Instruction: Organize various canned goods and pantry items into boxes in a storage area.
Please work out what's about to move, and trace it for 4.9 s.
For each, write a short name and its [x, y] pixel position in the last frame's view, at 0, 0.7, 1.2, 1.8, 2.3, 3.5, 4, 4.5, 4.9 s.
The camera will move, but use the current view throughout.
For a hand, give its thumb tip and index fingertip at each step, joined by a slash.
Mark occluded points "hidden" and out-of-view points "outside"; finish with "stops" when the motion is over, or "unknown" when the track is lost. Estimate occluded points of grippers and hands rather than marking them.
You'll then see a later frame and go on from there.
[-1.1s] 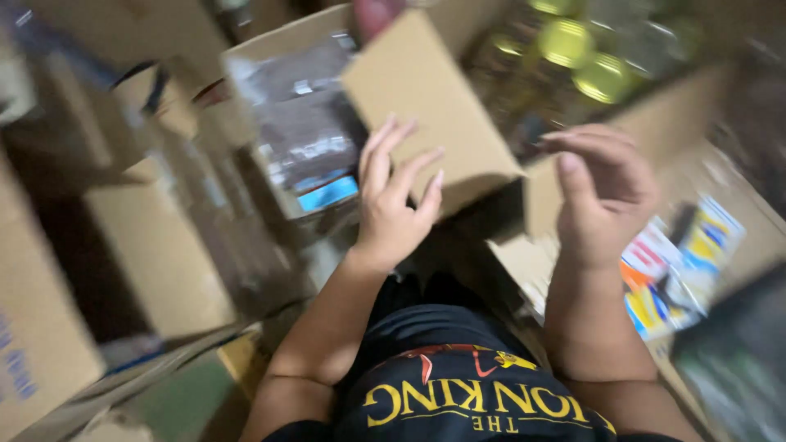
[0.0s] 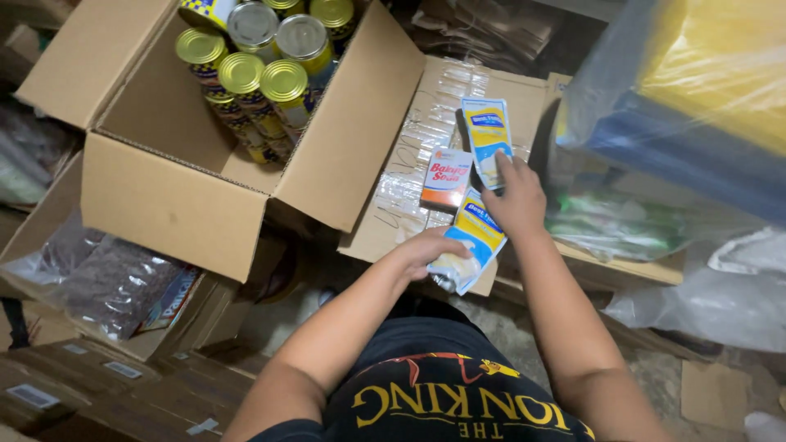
yellow and blue mayonnaise pouch: [489, 140] [348, 190] [148, 283] [100, 325] [171, 315] [202, 305] [180, 304] stops
yellow and blue mayonnaise pouch: [469, 242] [350, 201] [53, 355] outside [66, 360] hidden hidden hidden hidden
left hand: [467, 260]/[473, 246] [364, 204]/[359, 175] [188, 306]/[139, 280] [9, 397]/outside [114, 371]/[111, 359] [140, 353]/[148, 349] [225, 250]/[220, 239] [445, 200]/[429, 170] [440, 188]/[420, 160]
right hand: [482, 191]/[500, 152] [380, 275]/[366, 229] [217, 350]/[172, 244] [109, 323]/[70, 283] [172, 313]/[108, 312] [172, 323]/[161, 311] [300, 201]/[285, 190] [460, 202]/[479, 174] [476, 199]/[475, 176]

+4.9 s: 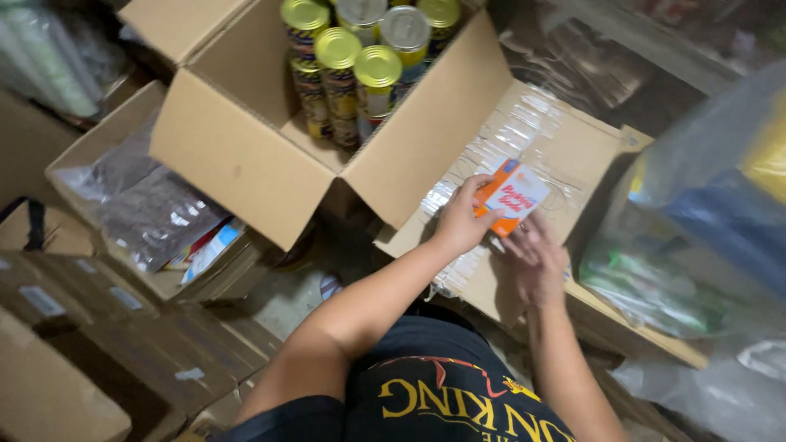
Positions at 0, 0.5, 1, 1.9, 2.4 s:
orange and white baking soda box: [511, 196] [326, 241] [154, 267] [181, 283] [181, 281]
left hand: [498, 213]/[485, 180] [312, 267]/[273, 211] [133, 288]/[86, 282] [159, 293]/[132, 289] [166, 294]/[139, 287]
right hand: [534, 234]/[535, 209] [353, 265]/[346, 209] [169, 267]/[155, 227] [185, 262]/[189, 261] [187, 264]/[184, 253]

